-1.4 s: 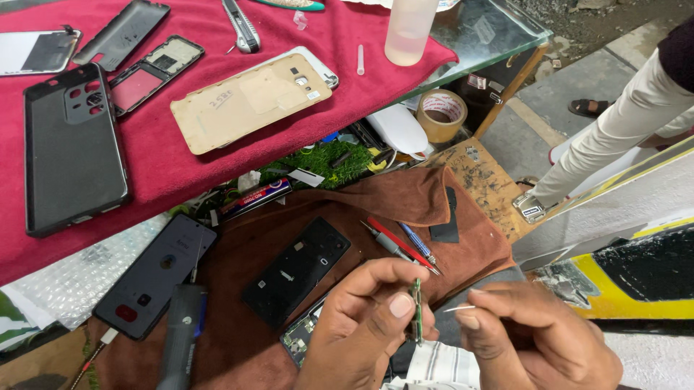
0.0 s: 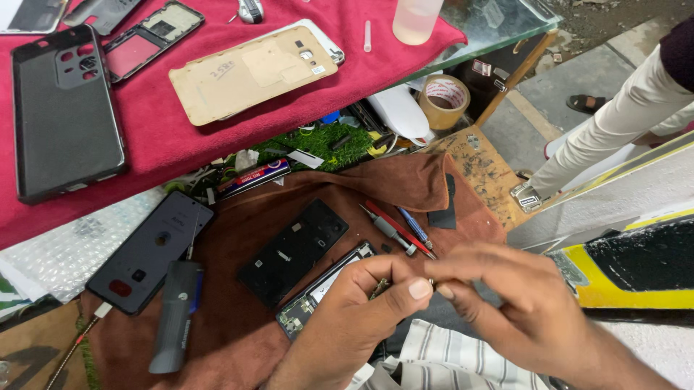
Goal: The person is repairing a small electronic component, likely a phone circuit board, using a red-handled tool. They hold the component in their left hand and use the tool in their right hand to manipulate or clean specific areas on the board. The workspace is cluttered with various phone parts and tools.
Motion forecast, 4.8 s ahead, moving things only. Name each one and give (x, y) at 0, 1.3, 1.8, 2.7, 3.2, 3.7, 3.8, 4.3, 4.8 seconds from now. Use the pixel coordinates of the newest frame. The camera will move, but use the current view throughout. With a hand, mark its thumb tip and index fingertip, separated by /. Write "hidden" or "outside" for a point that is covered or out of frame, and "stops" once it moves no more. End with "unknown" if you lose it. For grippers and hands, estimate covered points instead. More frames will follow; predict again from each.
small green circuit board: (382, 288) (408, 279) (408, 280) (412, 278) (413, 282) stops
thin metal needle: hidden (429, 275) (418, 279) (419, 281) (423, 291) (418, 288) (419, 288) stops
left hand: (419, 287)/(412, 306) (381, 264)/(404, 267) (383, 267)/(405, 270) (393, 269)/(407, 264) (387, 270)/(402, 268) (390, 275)/(405, 271) (394, 276)/(407, 271) (396, 273)/(409, 276) (390, 273)/(403, 272)
right hand: (450, 290)/(436, 268) (447, 279)/(453, 265) (430, 285)/(444, 273) (433, 284)/(448, 278) (432, 297)/(449, 289) stops

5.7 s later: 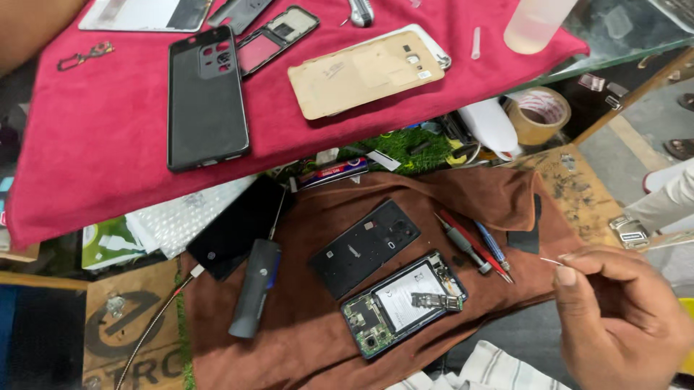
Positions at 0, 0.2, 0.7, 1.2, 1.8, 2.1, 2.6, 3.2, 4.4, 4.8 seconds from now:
small green circuit board: hidden hidden (487, 298) (491, 308) (499, 284) (487, 262) (471, 279) (470, 286) (461, 272) (461, 284)
thin metal needle: (551, 261) (533, 271) (522, 293) (518, 299) (526, 294) (517, 300) (517, 304) (511, 305) (514, 306) (508, 302)
left hand: (287, 276)/(309, 264) (431, 304)/(449, 293) (475, 271)/(495, 271) (481, 279)/(501, 280) (481, 277)/(490, 273) (455, 265)/(470, 258) (478, 284)/(482, 281) (480, 287)/(480, 285) (467, 275)/(471, 269) (474, 285)/(477, 282)
right hand: (563, 271)/(575, 268) (546, 277)/(553, 271) (535, 301)/(553, 289) (528, 303)/(550, 294) (535, 300)/(557, 290) (527, 302)/(548, 294) (526, 308)/(547, 301) (519, 309)/(537, 301) stops

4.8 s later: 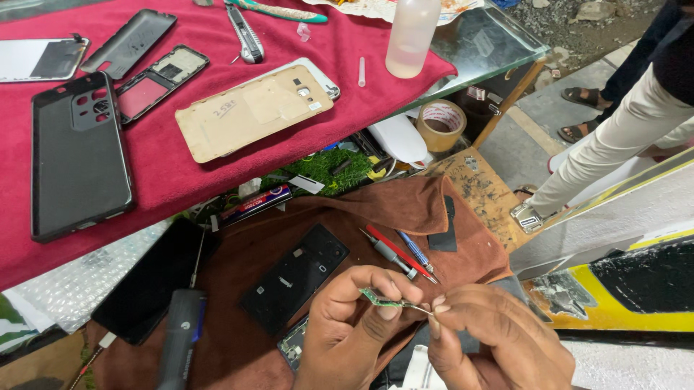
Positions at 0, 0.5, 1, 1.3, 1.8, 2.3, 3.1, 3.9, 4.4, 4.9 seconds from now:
small green circuit board: (382, 300) (393, 300) (386, 312) (373, 289) (378, 301) (385, 302) (381, 295) (385, 291) (386, 298) (390, 304)
thin metal needle: (423, 310) (421, 300) (410, 297) (419, 297) (417, 310) (415, 304) (414, 296) (424, 297) (420, 304) (414, 300)
left hand: (392, 300)/(396, 296) (399, 298)/(406, 295) (395, 299)/(393, 298) (382, 292)/(386, 284) (387, 302)/(392, 296) (392, 302)/(400, 299) (392, 293)/(392, 286) (390, 294)/(395, 287) (397, 294)/(401, 294) (403, 299)/(398, 293)
right hand: (434, 311)/(447, 306) (429, 303)/(441, 300) (423, 310)/(424, 311) (431, 306)/(433, 308) (424, 314)/(442, 305) (422, 308)/(437, 307) (427, 299)/(423, 302) (436, 307)/(446, 291) (431, 311)/(439, 297) (427, 309)/(430, 304)

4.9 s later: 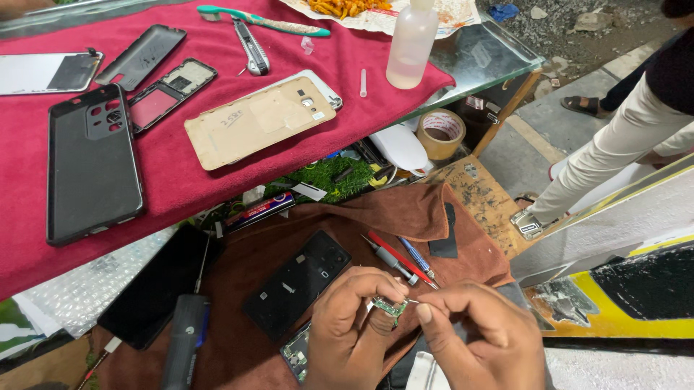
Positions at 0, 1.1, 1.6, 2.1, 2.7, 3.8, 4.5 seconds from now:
small green circuit board: (389, 307) (348, 251) hidden hidden hidden (379, 246) hidden
thin metal needle: (413, 302) hidden hidden hidden (436, 257) (436, 257) hidden
red tweezers: (402, 260) (402, 260) (392, 250) (416, 259) (422, 251) (409, 255) (399, 249)
left hand: (402, 302)/(397, 296) (346, 260)/(344, 235) (350, 258)/(348, 246) (357, 262)/(355, 256) (381, 256)/(380, 248) (384, 258)/(374, 238) (400, 384)/(395, 364)
right hand: (426, 312)/(428, 306) (429, 249)/(431, 239) (425, 274)/(425, 251) (446, 285)/(444, 264) (436, 283)/(435, 265) (426, 292)/(424, 263) (419, 266)/(421, 247)

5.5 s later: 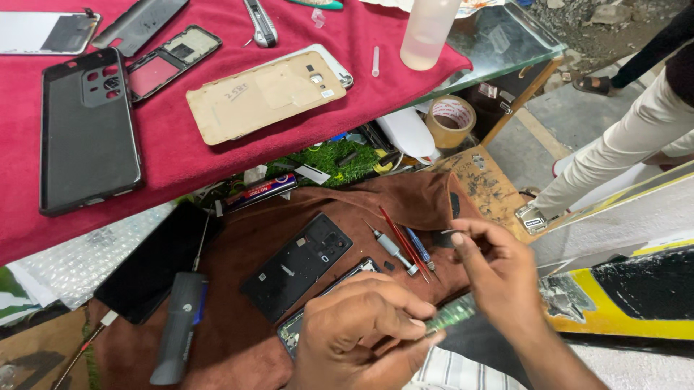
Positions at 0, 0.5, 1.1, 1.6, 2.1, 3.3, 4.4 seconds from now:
small green circuit board: (450, 315) (427, 293) (420, 319) (434, 317) (439, 308) (441, 300) (442, 301)
thin metal needle: (448, 232) (456, 306) (450, 331) (445, 321) (442, 320) (433, 313) (437, 311)
left hand: (433, 341)/(411, 336) (411, 314)/(405, 306) (399, 299)/(418, 297) (414, 311)/(421, 306) (417, 307)/(422, 303) (419, 308)/(417, 301) (417, 303)/(418, 298)
right hand: (459, 239)/(457, 220) (478, 305)/(484, 291) (469, 332)/(474, 317) (457, 320)/(471, 311) (445, 332)/(460, 322) (445, 317)/(462, 312) (450, 318)/(467, 312)

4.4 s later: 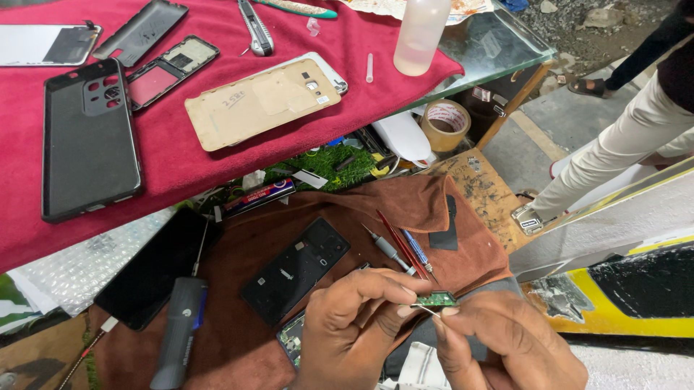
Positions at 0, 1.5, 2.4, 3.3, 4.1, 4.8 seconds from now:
small green circuit board: (434, 300) (411, 296) (423, 294) (427, 296) (416, 286) (418, 293)
thin metal needle: (429, 311) (424, 298) (430, 308) (428, 305) (420, 297) (423, 304)
left hand: (409, 303)/(410, 298) (406, 293)/(411, 280) (404, 296)/(402, 293) (411, 297)/(409, 292) (413, 293)/(406, 286) (398, 296)/(397, 289)
right hand: (442, 318)/(458, 311) (431, 303)/(441, 299) (438, 310)/(452, 305) (435, 310)/(451, 307) (429, 306)/(432, 304) (432, 312)/(446, 306)

